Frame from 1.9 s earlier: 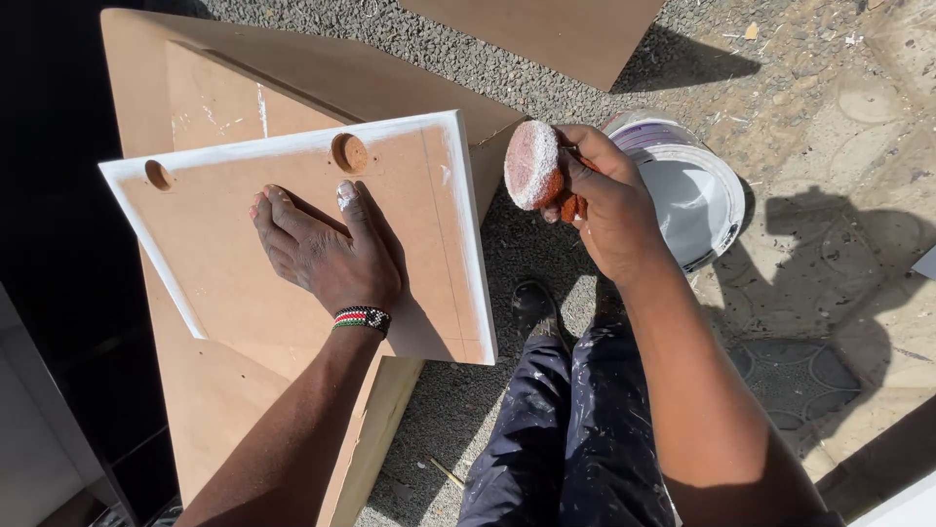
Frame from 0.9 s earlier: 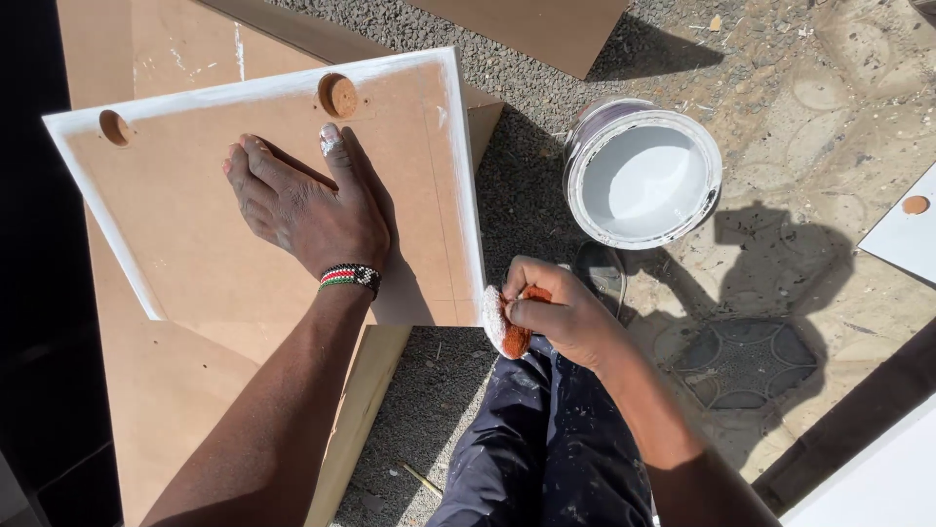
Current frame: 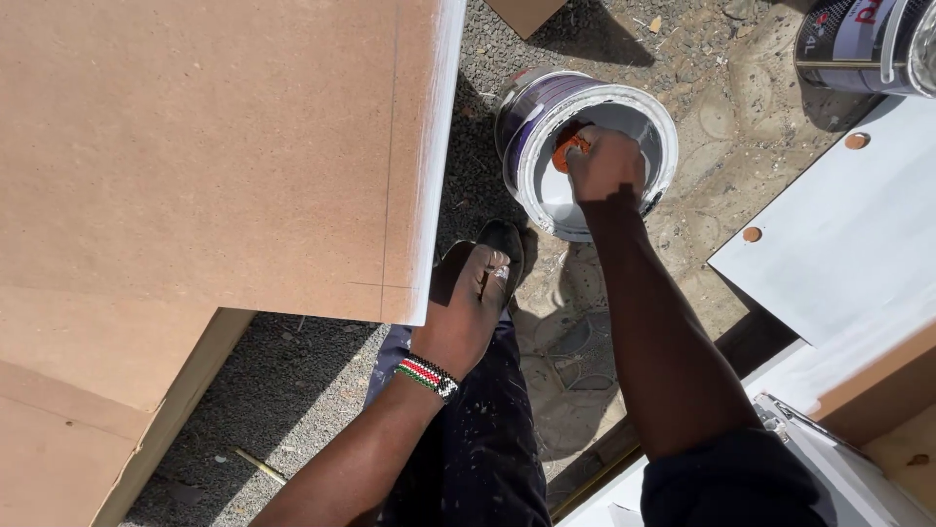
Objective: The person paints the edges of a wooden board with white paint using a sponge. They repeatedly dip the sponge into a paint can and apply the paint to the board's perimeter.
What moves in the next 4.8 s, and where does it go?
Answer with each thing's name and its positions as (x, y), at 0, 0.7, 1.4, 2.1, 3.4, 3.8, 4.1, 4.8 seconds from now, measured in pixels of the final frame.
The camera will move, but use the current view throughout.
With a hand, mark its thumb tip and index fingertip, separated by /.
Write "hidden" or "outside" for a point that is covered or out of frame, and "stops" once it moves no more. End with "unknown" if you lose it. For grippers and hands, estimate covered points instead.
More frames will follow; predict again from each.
orange paint sponge: (570, 148) (562, 188) (604, 205) (444, 351) outside (504, 4) (465, 134) (429, 324)
white-edged wooden board with two hinge holes: (154, 117) (154, 117) (154, 117) (143, 72) (152, 60) (160, 61) (171, 66) (200, 59)
left hand: (506, 264)/(502, 260) (526, 235)/(510, 185) (542, 297)/(543, 286) outside (234, 22)/outside (234, 29)/outside (242, 35)/outside (267, 50)/outside
right hand: (574, 159)/(576, 145) (573, 177)/(567, 168) (609, 192)/(589, 198) (464, 345)/(452, 309) outside outside (468, 81)/(466, 79) (440, 279)/(416, 280)

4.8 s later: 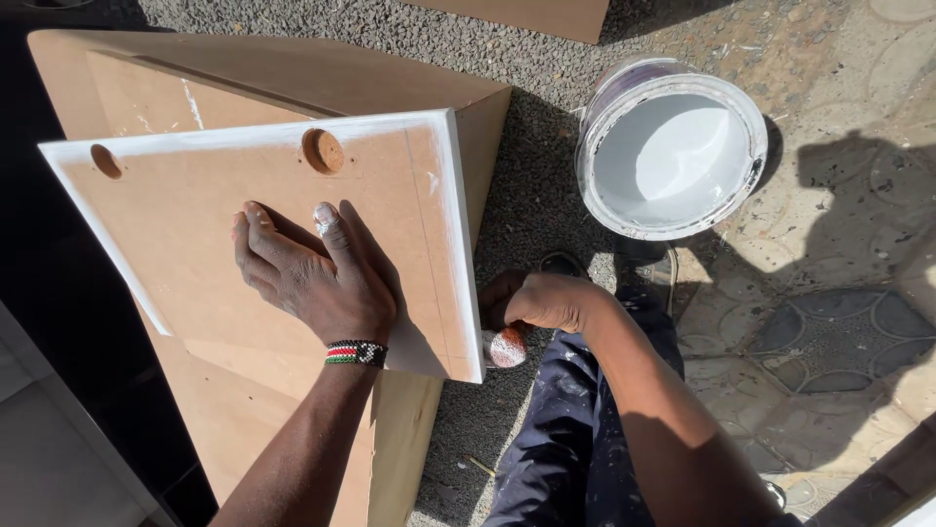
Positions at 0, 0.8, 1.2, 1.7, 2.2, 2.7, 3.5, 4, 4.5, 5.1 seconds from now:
orange paint sponge: (505, 347) (520, 386) (424, 244) (467, 129) (550, 123) (507, 299) (483, 347) (498, 255) (558, 235) (481, 131)
white-edged wooden board with two hinge holes: (285, 246) (266, 251) (261, 254) (254, 254) (261, 249) (264, 246) (283, 233) (283, 253) (324, 246) (329, 251)
left hand: (321, 219)/(257, 207) (326, 212)/(245, 210) (332, 205)/(246, 210) (328, 204)/(242, 209) (324, 209)/(242, 209) (321, 209)/(245, 208) (320, 199)/(244, 218) (406, 270)/(310, 209) (418, 286)/(421, 207) (380, 203)/(288, 138)
right hand: (506, 308)/(487, 313) (517, 361)/(502, 363) (438, 256)/(416, 245) (489, 128)/(500, 119) (559, 127)/(559, 111) (488, 280)/(475, 277) (485, 331)/(457, 254) (512, 242)/(497, 241) (563, 243)/(548, 236) (490, 142)/(506, 132)

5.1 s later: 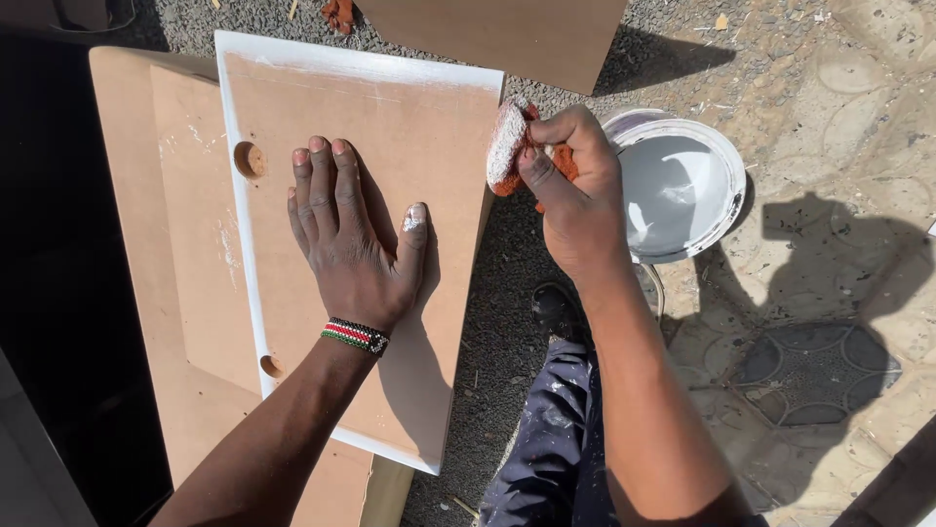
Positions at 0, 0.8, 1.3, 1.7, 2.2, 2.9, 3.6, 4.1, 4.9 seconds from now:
orange paint sponge: (515, 148) (511, 151) (492, 253) (517, 75) (513, 280) (529, 91) (502, 262) (478, 321) (646, 173)
white-edged wooden board with two hinge holes: (358, 256) (357, 252) (359, 257) (355, 256) (356, 247) (358, 252) (359, 244) (355, 244) (349, 276)
left hand: (416, 210)/(339, 147) (431, 220)/(345, 151) (428, 220)/(342, 152) (427, 224)/(342, 155) (425, 222)/(343, 155) (409, 217)/(338, 156) (425, 213)/(346, 148) (421, 217)/(343, 154) (583, 311)/(579, 291)
right hand: (523, 157)/(536, 150) (528, 138)/(537, 137) (503, 239)/(506, 235) (531, 87)/(527, 78) (520, 282)/(516, 272) (534, 123)/(520, 92) (512, 236)/(521, 253) (486, 310)/(488, 304) (649, 178)/(651, 159)

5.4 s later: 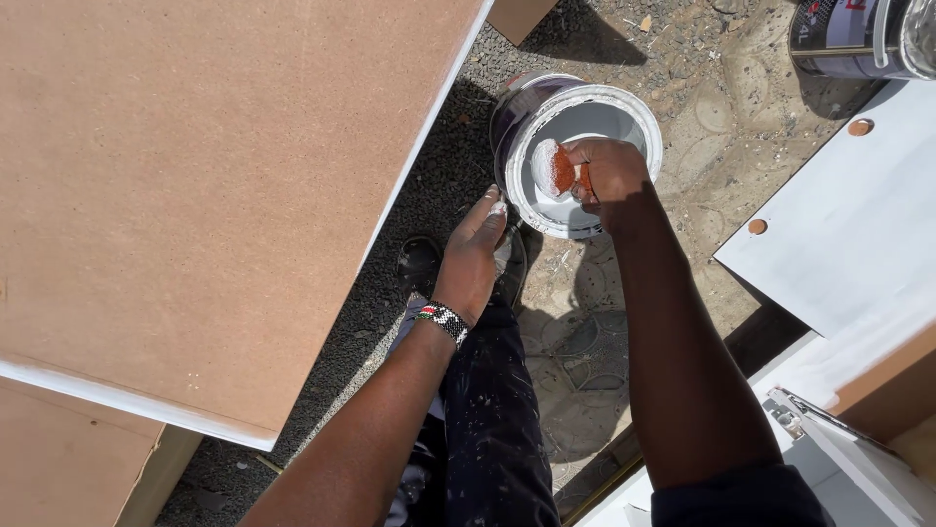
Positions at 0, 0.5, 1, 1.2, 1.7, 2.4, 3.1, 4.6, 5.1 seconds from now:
orange paint sponge: (557, 170) (564, 182) (566, 173) (552, 158) (573, 163) (440, 199) (522, 3) (565, 84) (389, 275)
white-edged wooden board with two hinge holes: (175, 154) (175, 154) (175, 154) (175, 154) (175, 154) (220, 147) (201, 162) (205, 125) (206, 138)
left hand: (499, 205)/(493, 185) (479, 190)/(496, 176) (475, 195)/(494, 179) (477, 192)/(496, 177) (498, 238)/(491, 209) (295, 86)/outside (296, 100)/outside (286, 95)/outside (301, 92)/outside
right hand: (571, 160)/(566, 153) (568, 172)/(559, 161) (571, 172)/(581, 167) (566, 165)/(566, 147) (583, 178)/(574, 163) (456, 209)/(450, 202) (532, 4)/outside (562, 118)/(580, 67) (410, 244)/(383, 232)

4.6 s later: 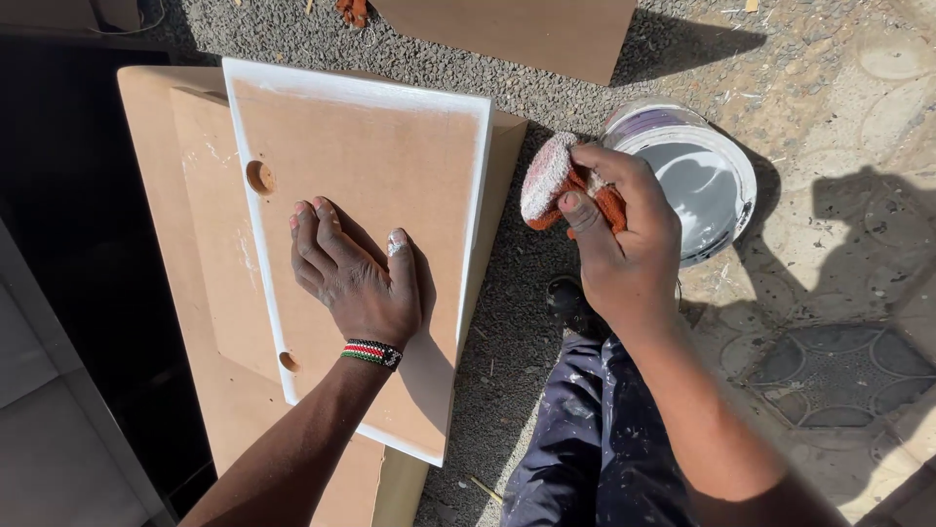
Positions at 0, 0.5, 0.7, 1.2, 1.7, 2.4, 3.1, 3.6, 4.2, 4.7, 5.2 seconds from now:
orange paint sponge: (556, 183) (483, 335) (500, 292) (461, 425) (455, 264) (453, 465) (444, 484) (477, 363) (471, 447) (459, 479) (458, 452)
white-edged wooden board with two hinge holes: (361, 263) (350, 274) (355, 262) (360, 228) (381, 237) (345, 249) (332, 249) (328, 244) (335, 245) (349, 245) (368, 240)
left hand: (394, 238)/(321, 203) (400, 234)/(333, 202) (403, 230)/(331, 200) (397, 229)/(323, 197) (377, 243)/(347, 203) (423, 354)/(374, 304) (423, 351)/(374, 302) (423, 354)/(375, 305) (420, 347)/(373, 304) (422, 352)/(374, 305) (422, 360)/(377, 309)
right hand: (561, 207)/(565, 167) (494, 309)/(476, 303) (508, 273)/(489, 268) (473, 425)/(472, 402) (453, 327)/(449, 324) (465, 450)/(460, 443) (450, 481)/(452, 484) (487, 366)/(474, 350) (491, 438)/(465, 438) (470, 467)/(466, 472) (469, 445)/(469, 436)

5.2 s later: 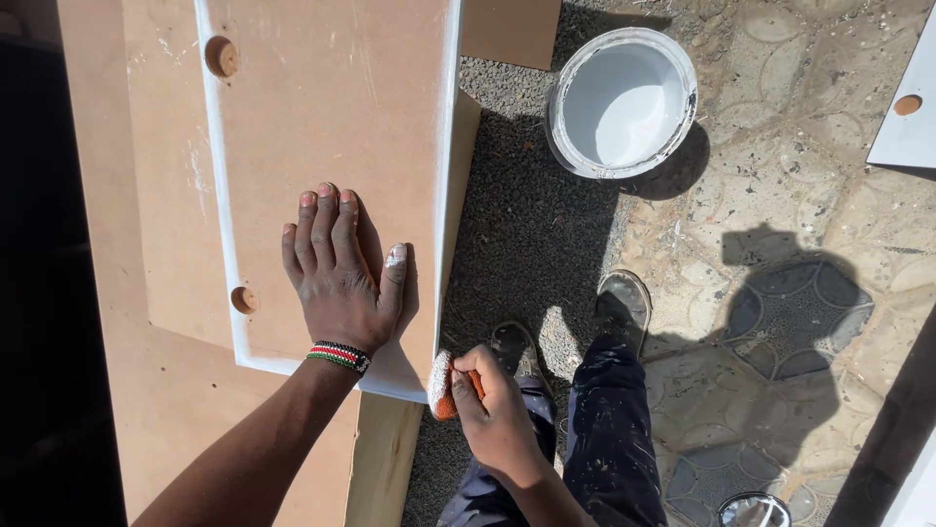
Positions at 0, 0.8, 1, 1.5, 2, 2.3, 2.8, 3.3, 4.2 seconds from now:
orange paint sponge: (446, 385) (467, 270) (431, 289) (447, 376) (454, 300) (460, 289) (456, 279) (456, 413) (455, 327)
left hand: (400, 252)/(347, 196) (378, 247)/(345, 198) (377, 244)/(347, 195) (391, 244)/(347, 194) (396, 247)/(346, 192) (398, 246)/(350, 192) (392, 244)/(347, 191) stops
right hand: (458, 373)/(457, 367) (476, 277)/(471, 255) (442, 308)/(429, 297) (458, 367)/(454, 377) (468, 299)/(450, 285) (459, 273)/(442, 266) (471, 274)/(447, 271) (470, 402)/(459, 387) (472, 321)/(474, 322)

